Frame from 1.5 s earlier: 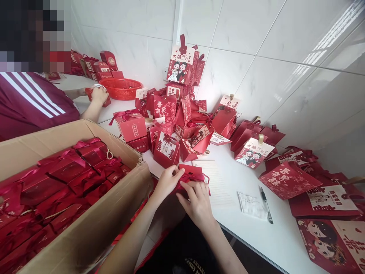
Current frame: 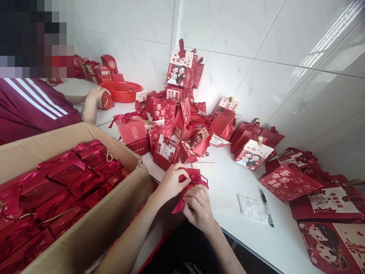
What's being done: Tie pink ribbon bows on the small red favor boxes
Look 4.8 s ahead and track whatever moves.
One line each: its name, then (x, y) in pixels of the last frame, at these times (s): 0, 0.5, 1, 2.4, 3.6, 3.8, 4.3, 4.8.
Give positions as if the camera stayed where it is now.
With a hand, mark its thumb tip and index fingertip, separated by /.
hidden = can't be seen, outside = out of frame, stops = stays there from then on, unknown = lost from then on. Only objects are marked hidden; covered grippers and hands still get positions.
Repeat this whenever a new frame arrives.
small red favor box with pink ribbon bow: (192, 183) (194, 185) (195, 186) (198, 186) (198, 186) (198, 186) (200, 183) (202, 182)
left hand: (189, 179)/(189, 181) (190, 179)/(191, 180) (195, 178)/(194, 180) (178, 173)/(181, 170) (184, 175)/(188, 169) (178, 174)/(182, 164) (193, 175)/(194, 168) (197, 176)/(200, 172)
right hand: (186, 199)/(183, 202) (207, 181)/(206, 188) (210, 188)/(212, 199) (254, 222)/(245, 229) (250, 231)/(246, 238) (247, 228)/(243, 235) (195, 201)/(193, 189) (202, 201)/(197, 199)

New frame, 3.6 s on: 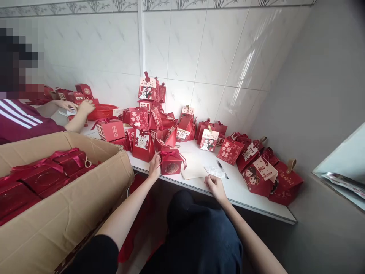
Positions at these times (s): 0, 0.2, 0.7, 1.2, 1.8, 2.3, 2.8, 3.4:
left hand: (158, 153)/(162, 152) (153, 154)/(157, 150) (164, 152)/(165, 149) (167, 152)/(169, 149) (172, 155)/(172, 155) (172, 155)/(172, 155) (173, 156)/(172, 155) (166, 144)/(168, 142)
right hand: (205, 175)/(206, 184) (203, 174)/(205, 184) (166, 165)/(164, 157) (170, 162)/(167, 164) (168, 168)/(164, 169) (162, 172)/(162, 173) (184, 156)/(187, 165) (191, 164)/(199, 172)

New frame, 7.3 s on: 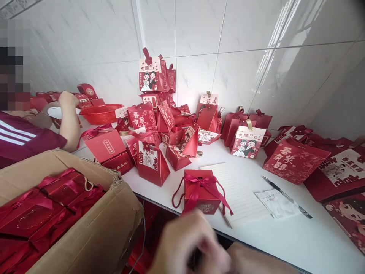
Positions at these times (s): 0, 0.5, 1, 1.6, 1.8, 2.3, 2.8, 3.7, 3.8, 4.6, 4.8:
left hand: (232, 244)/(227, 264) (190, 171)/(182, 184) (189, 175)/(186, 189) (193, 172)/(191, 181) (191, 176)/(185, 187) (194, 192)/(184, 203) (175, 186)/(171, 194) (191, 173)/(186, 186) (192, 171)/(186, 183) (193, 174)/(191, 178) (192, 175)/(191, 179)
right hand: outside (210, 171)/(219, 187) (217, 173)/(225, 188) (219, 174)/(227, 190) (219, 175)/(227, 191) (216, 177)/(225, 191) (217, 177)/(225, 191) (221, 175)/(228, 190) (220, 174)/(227, 189) (220, 178)/(226, 189) (220, 177)/(226, 189)

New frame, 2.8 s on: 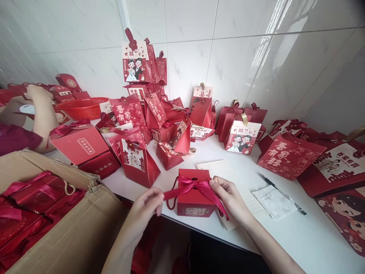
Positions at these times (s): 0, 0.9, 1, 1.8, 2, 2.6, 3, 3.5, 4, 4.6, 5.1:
small red favor box with pink ribbon bow: (195, 193) (197, 193) (197, 192) (197, 193) (197, 193) (197, 193) (196, 191) (199, 194) (203, 194) stops
left hand: (163, 190)/(159, 199) (181, 175)/(176, 189) (182, 173)/(176, 187) (183, 176)/(181, 181) (182, 177)/(181, 181) (177, 175)/(179, 179) (186, 177)/(181, 190) (194, 182)/(182, 191) (198, 185)/(183, 179) (188, 178)/(180, 193) (187, 178)/(183, 191)
right hand: (210, 178)/(218, 193) (214, 177)/(221, 192) (213, 176)/(220, 191) (212, 181)/(219, 191) (213, 180)/(219, 192) (210, 192)/(209, 187) (190, 211)/(183, 202) (201, 224)/(190, 222) (182, 261)/(179, 264) (216, 179)/(226, 197) (220, 182)/(229, 198)

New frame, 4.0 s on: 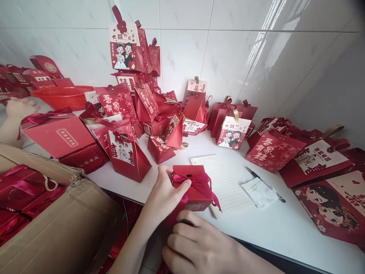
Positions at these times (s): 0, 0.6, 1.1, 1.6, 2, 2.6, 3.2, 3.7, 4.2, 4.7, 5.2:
left hand: (188, 179)/(174, 174) (178, 173)/(170, 188) (177, 172)/(173, 185) (170, 176)/(165, 190) (173, 180)/(166, 193) (169, 181)/(163, 196) (171, 181)/(165, 199) (172, 182)/(167, 198) (173, 181)/(170, 195) (159, 172)/(160, 188) (186, 171)/(179, 180)
right hand: (169, 253)/(166, 256) (206, 173)/(215, 190) (209, 176)/(218, 191) (235, 167)/(244, 187) (281, 219)/(300, 252) (255, 217)/(268, 238) unknown

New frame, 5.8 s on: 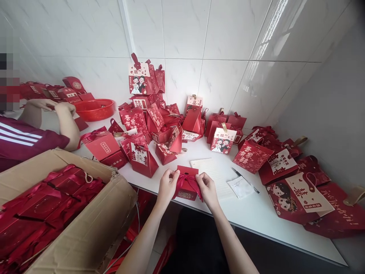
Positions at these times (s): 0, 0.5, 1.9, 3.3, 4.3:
right hand: (197, 174)/(200, 183) (198, 175)/(200, 185) (200, 176)/(203, 185) (200, 176)/(201, 183) (192, 187)/(201, 170)

